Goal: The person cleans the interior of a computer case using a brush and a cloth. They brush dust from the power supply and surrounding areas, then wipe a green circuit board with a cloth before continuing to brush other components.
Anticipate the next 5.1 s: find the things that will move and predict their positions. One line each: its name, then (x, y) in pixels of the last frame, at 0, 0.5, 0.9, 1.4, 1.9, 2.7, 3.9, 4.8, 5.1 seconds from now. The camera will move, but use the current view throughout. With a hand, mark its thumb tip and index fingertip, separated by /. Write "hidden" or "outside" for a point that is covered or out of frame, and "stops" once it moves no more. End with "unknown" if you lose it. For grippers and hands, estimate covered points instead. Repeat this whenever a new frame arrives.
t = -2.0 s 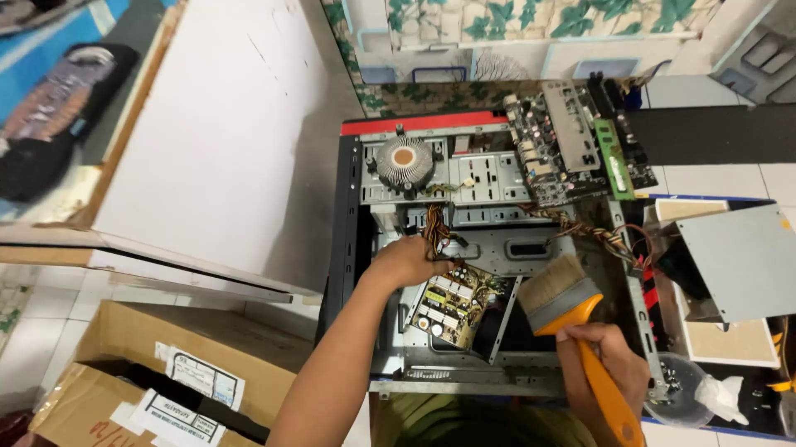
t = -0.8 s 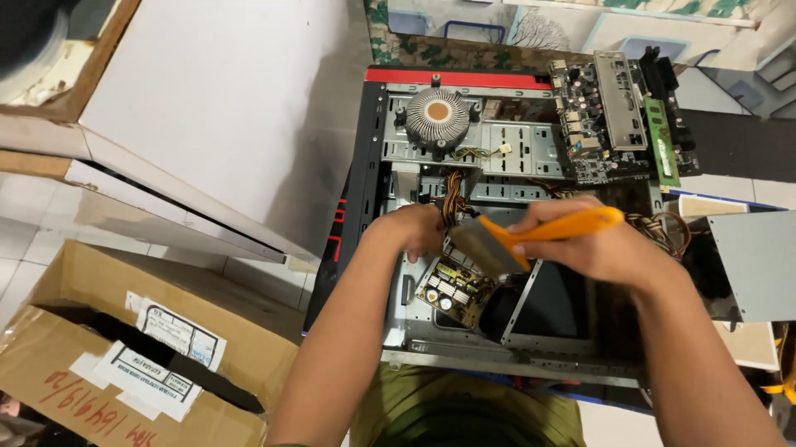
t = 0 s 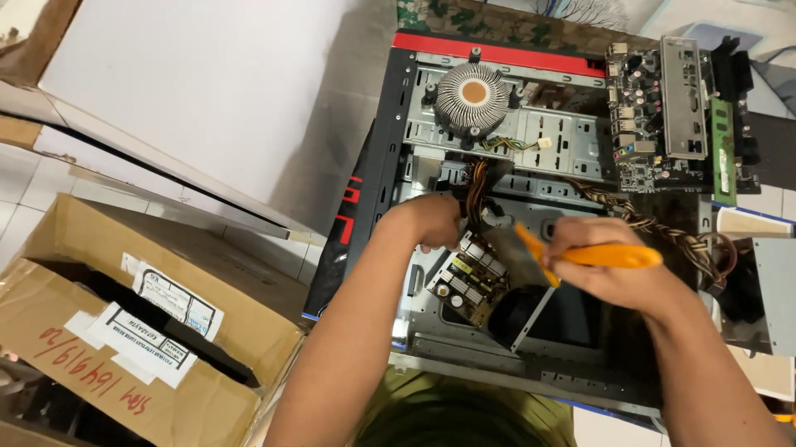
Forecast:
paintbrush with orange handle: (566, 256) (574, 252) (582, 243) (566, 251) (574, 229) stops
left hand: (458, 249)/(437, 251) (460, 248)/(452, 246) (454, 251)/(452, 246) (457, 249)/(456, 236) (457, 251)/(456, 233) (459, 251)/(456, 236) (461, 249)/(458, 233) (459, 248)/(457, 233) (472, 246)/(463, 240)
right hand: (553, 259)/(558, 269) (549, 256)/(562, 264) (561, 247)/(564, 245) (553, 254)/(563, 262) (559, 231)/(577, 237) (548, 228)/(563, 221) (553, 225)/(564, 224) (556, 239)/(570, 231) (552, 242)/(565, 220)

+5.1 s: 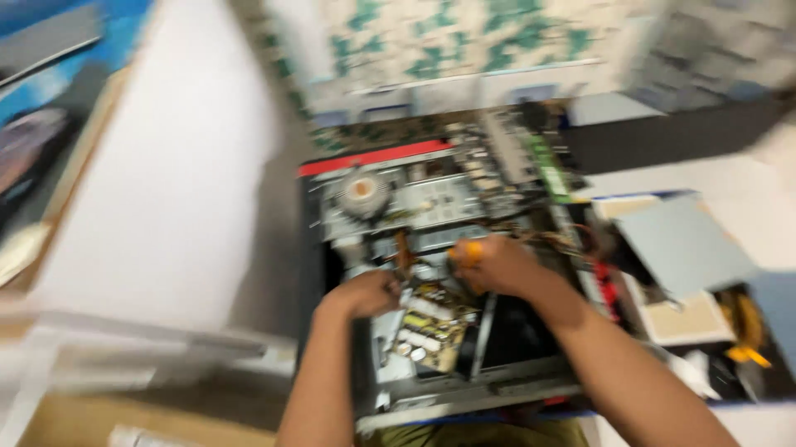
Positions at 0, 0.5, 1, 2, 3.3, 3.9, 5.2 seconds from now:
paintbrush with orange handle: (466, 258) (460, 254) (457, 254) (472, 247) (455, 269) (440, 291) (435, 311)
right hand: (458, 277)/(461, 256) (462, 269)/(466, 266) (460, 274)/(463, 264) (462, 258)/(468, 243) (438, 266)/(437, 266) (431, 297)/(435, 297) (429, 311)/(435, 313)

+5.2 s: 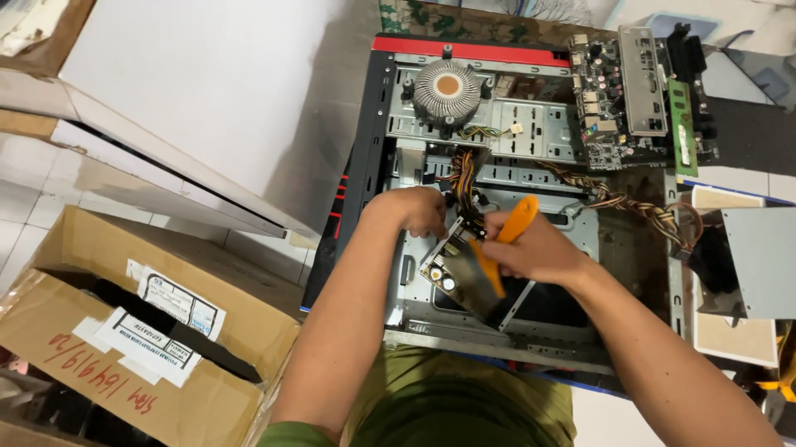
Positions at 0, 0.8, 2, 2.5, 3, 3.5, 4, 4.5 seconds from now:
paintbrush with orange handle: (494, 251) (521, 219) (579, 209) (586, 213) (584, 213) (584, 210) (586, 209) (577, 209)
left hand: (443, 237)/(439, 229) (442, 236)/(440, 230) (460, 191)/(456, 200) (450, 203)/(448, 211) (445, 212)/(444, 213) stops
right hand: (487, 249)/(492, 253) (513, 210)/(515, 218) (563, 186)/(591, 212) (567, 183)/(603, 219) (563, 184)/(601, 216) (563, 186)/(600, 214) (563, 184)/(602, 213) (555, 188)/(589, 214)

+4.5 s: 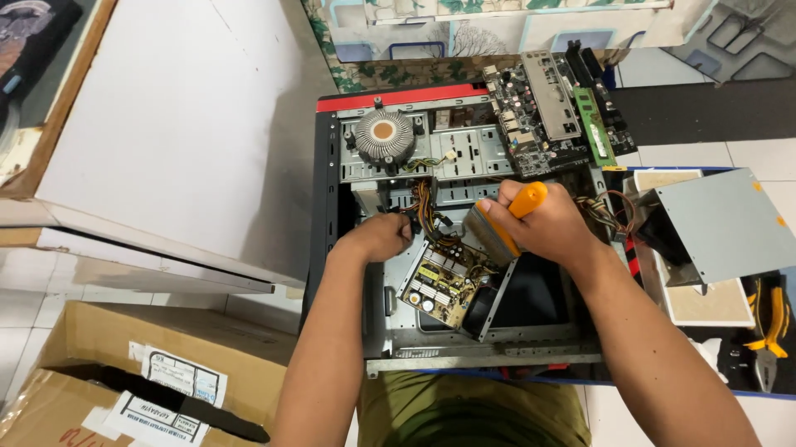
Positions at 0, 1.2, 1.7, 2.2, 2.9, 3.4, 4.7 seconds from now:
paintbrush with orange handle: (506, 219) (451, 256) (511, 212) (505, 220) (501, 222) (501, 221) (499, 228)
left hand: (403, 244)/(409, 241) (396, 231)/(407, 232) (415, 222)/(408, 232) (408, 238)/(409, 242) (405, 245)/(404, 246) (406, 243)/(404, 245) (412, 247)/(410, 243)
right hand: (484, 204)/(517, 221) (435, 257)/(446, 265) (491, 195)/(515, 217) (486, 196)/(518, 224) (480, 200)/(514, 225) (478, 203)/(512, 226) (474, 206)/(511, 227)

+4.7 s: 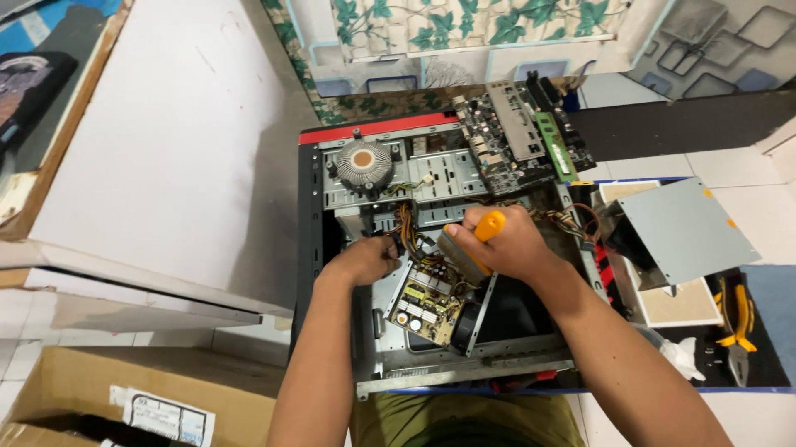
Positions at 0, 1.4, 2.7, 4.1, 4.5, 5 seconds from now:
paintbrush with orange handle: (474, 243) (417, 291) (450, 261) (452, 263) (461, 254) (470, 245)
left hand: (396, 268)/(394, 263) (385, 256)/(393, 249) stops
right hand: (449, 224)/(484, 241) (412, 300)/(413, 295) (436, 262)/(446, 268) (437, 261)/(450, 267) (454, 252)/(462, 255) (459, 243)/(469, 249)

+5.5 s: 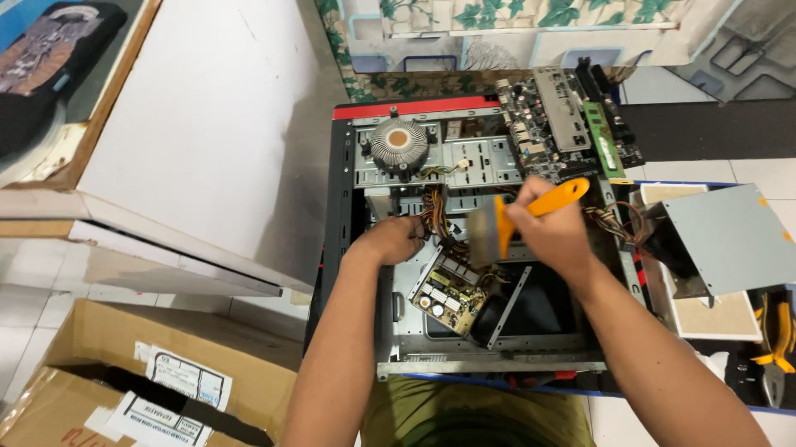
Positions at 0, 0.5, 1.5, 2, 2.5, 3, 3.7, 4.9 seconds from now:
paintbrush with orange handle: (522, 216) (504, 225) (510, 223) (515, 221) (515, 224) (490, 217) (492, 207) (493, 207)
left hand: (417, 243)/(419, 234) (417, 245)/(419, 234) (417, 244)/(420, 238) (416, 242)/(420, 238) (422, 240)/(426, 239) (421, 243)/(426, 241) (443, 235)/(456, 226) (436, 232)/(436, 232)
right hand: (504, 205)/(517, 215) (494, 221)/(500, 224) (496, 224)/(509, 224) (500, 228)/(512, 225) (504, 234)/(512, 221) (488, 217)/(488, 211) (487, 220)/(499, 210) (451, 261)/(450, 243)

